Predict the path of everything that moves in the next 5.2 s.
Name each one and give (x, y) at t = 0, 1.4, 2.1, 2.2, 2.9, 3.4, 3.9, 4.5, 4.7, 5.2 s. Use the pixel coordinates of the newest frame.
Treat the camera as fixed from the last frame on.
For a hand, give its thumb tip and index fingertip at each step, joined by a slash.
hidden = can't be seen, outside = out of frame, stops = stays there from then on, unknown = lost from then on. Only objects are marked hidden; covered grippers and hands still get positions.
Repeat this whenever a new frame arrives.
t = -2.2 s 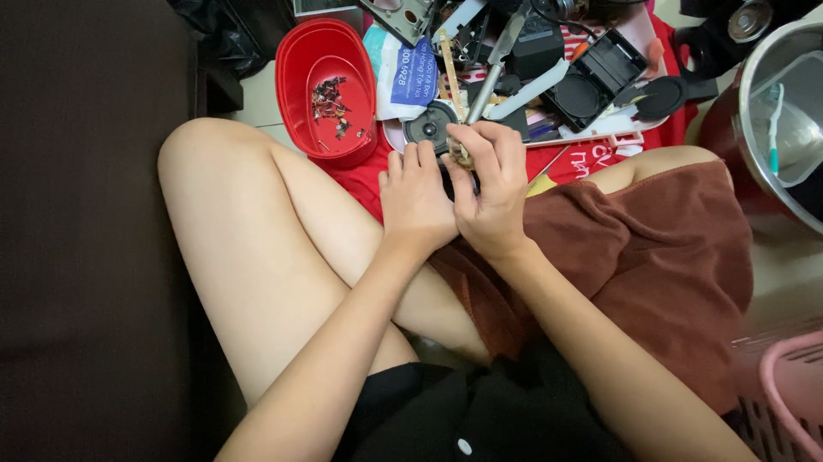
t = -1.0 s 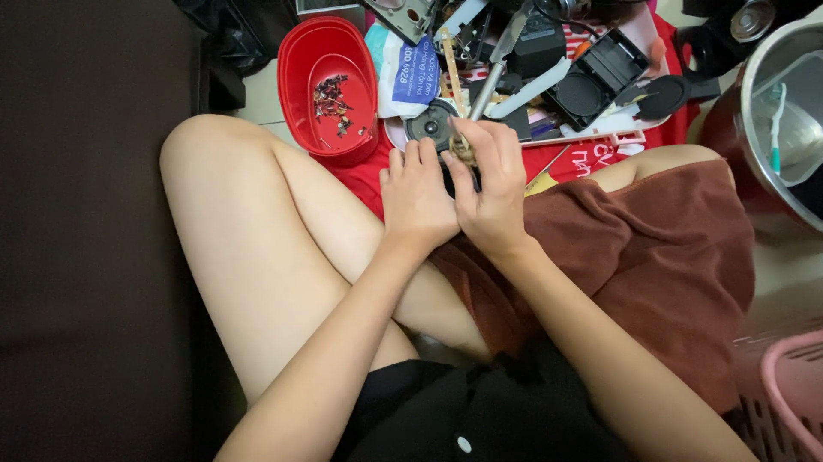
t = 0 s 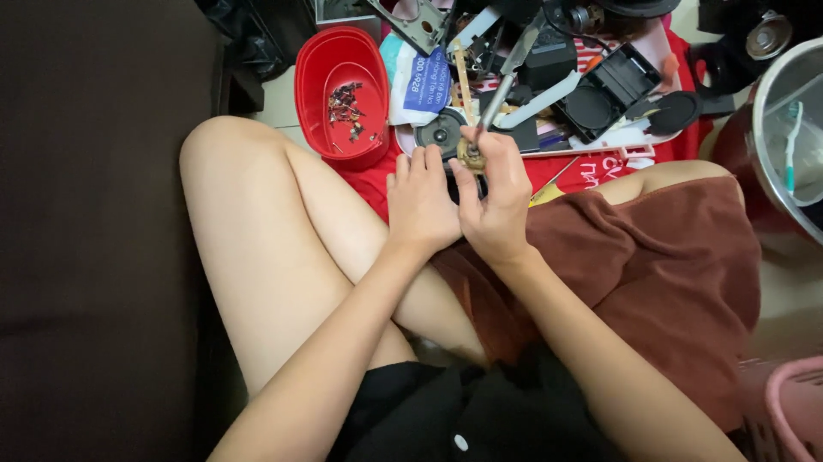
screwdriver with tan wrapped handle: (471, 155) (465, 164) (474, 165) (471, 162) (473, 163) (474, 163) (473, 164) (471, 164) (470, 171) (396, 163)
left hand: (460, 189)/(440, 164) (457, 185)/(441, 166) (462, 186)/(438, 163) (462, 183)/(439, 164) (464, 180)/(441, 162) (464, 180)/(440, 164) (464, 183)/(440, 163) (465, 180)/(448, 153) (481, 186)/(465, 145) (425, 172)/(403, 160)
right hand: (452, 156)/(461, 130) (444, 162)/(451, 137) (454, 163)/(461, 136) (450, 162)/(458, 132) (454, 160)/(461, 135) (453, 161)/(463, 135) (453, 159)/(462, 135) (451, 162)/(458, 136) (455, 168)/(459, 142) (483, 161)/(479, 144)

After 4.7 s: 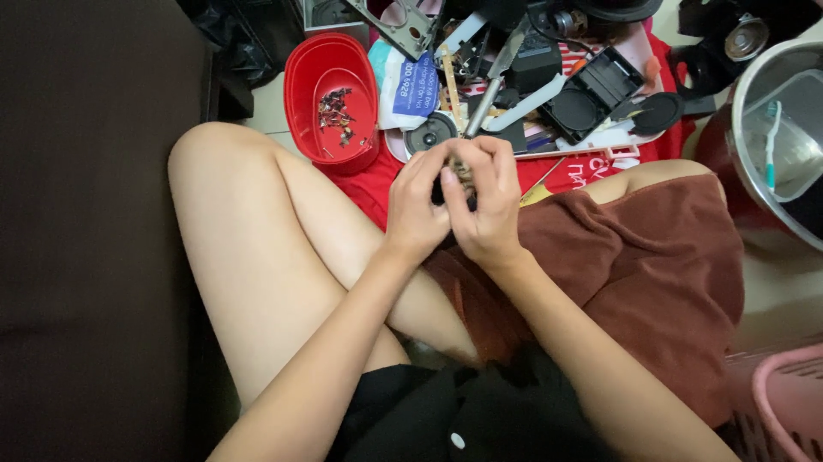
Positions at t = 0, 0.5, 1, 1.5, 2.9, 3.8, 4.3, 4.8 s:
screwdriver with tan wrapped handle: (460, 173) (387, 165) (400, 171) (402, 172) (406, 175) (406, 173) (402, 174) (398, 174)
left hand: (472, 187)/(456, 147) (416, 174)/(394, 162) (434, 177)/(402, 167) (428, 178)/(398, 165) (432, 179)/(398, 162) (433, 178)/(399, 160) (425, 177)/(394, 161) (426, 172)/(394, 154)
right hand: (445, 170)/(449, 144) (474, 163)/(470, 146) (465, 165)/(463, 166) stops

